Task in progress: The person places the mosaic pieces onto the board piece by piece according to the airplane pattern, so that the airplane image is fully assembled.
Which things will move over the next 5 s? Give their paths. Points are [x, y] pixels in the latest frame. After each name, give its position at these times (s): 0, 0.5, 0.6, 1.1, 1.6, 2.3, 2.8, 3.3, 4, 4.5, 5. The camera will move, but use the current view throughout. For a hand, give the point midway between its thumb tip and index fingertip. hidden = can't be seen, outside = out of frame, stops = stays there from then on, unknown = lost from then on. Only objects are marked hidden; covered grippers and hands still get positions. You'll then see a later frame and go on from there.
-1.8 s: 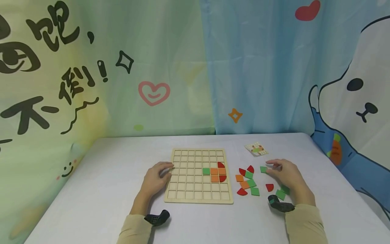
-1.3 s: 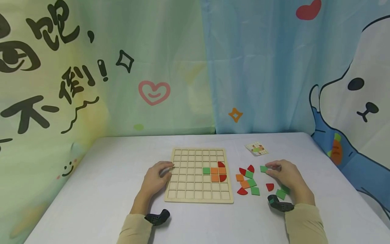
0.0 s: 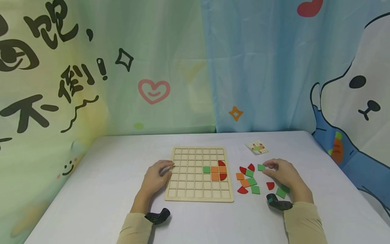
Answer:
green square tile: [261, 167] [261, 167] [260, 166] [258, 165] [254, 164] [245, 165] [240, 166] [230, 168] [218, 171] [211, 175] [208, 176]
right hand: [266, 167] [265, 167] [265, 166] [262, 165] [258, 164] [249, 164] [244, 164] [236, 167] [223, 170] [216, 173] [214, 175]

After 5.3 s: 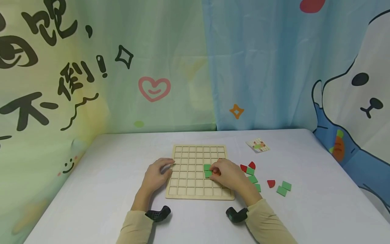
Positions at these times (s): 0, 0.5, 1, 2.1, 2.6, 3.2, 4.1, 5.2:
right hand: [214, 173] [214, 174] [214, 174] [221, 168] [250, 169] [253, 177] stops

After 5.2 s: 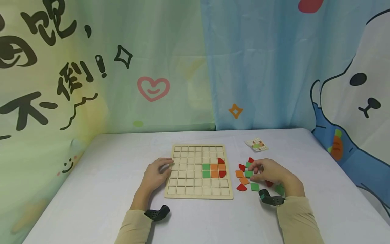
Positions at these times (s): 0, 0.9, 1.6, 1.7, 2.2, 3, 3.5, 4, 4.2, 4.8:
green square tile: [249, 174] [238, 165] [223, 162] [221, 162] [212, 166] [199, 163] [198, 166] stops
right hand: [252, 174] [242, 166] [227, 162] [225, 162] [216, 165] [203, 163] stops

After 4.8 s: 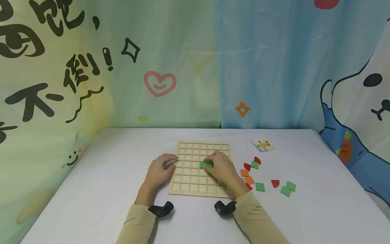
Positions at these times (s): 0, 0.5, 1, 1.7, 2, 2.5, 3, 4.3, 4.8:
green square tile: [291, 186] [291, 186] [291, 186] [291, 186] [291, 186] [291, 186] [291, 186] [291, 185] [289, 179]
right hand: [208, 164] [208, 164] [208, 164] [209, 163] [209, 163] [209, 162] [230, 151] [292, 178] [291, 178]

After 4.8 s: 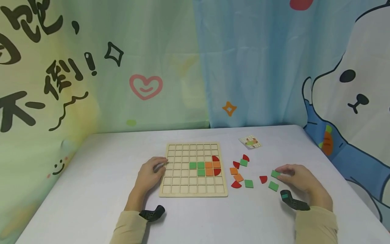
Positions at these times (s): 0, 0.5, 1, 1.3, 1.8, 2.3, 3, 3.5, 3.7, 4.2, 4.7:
green square tile: [275, 174] [273, 171] [273, 169] [272, 169] [270, 167] [269, 166] [269, 167] [269, 166] stops
right hand: [278, 173] [276, 170] [276, 169] [275, 168] [272, 167] [272, 166] [271, 165] stops

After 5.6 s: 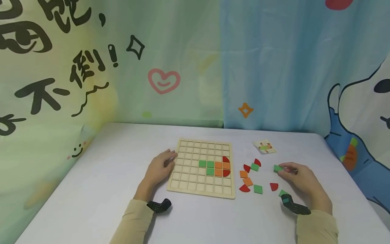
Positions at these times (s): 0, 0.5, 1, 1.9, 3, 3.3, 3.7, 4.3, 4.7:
green square tile: [278, 168] [274, 167] [258, 154] [211, 152] [197, 161] stops
right hand: [280, 168] [276, 166] [262, 154] [216, 151] [201, 160] stops

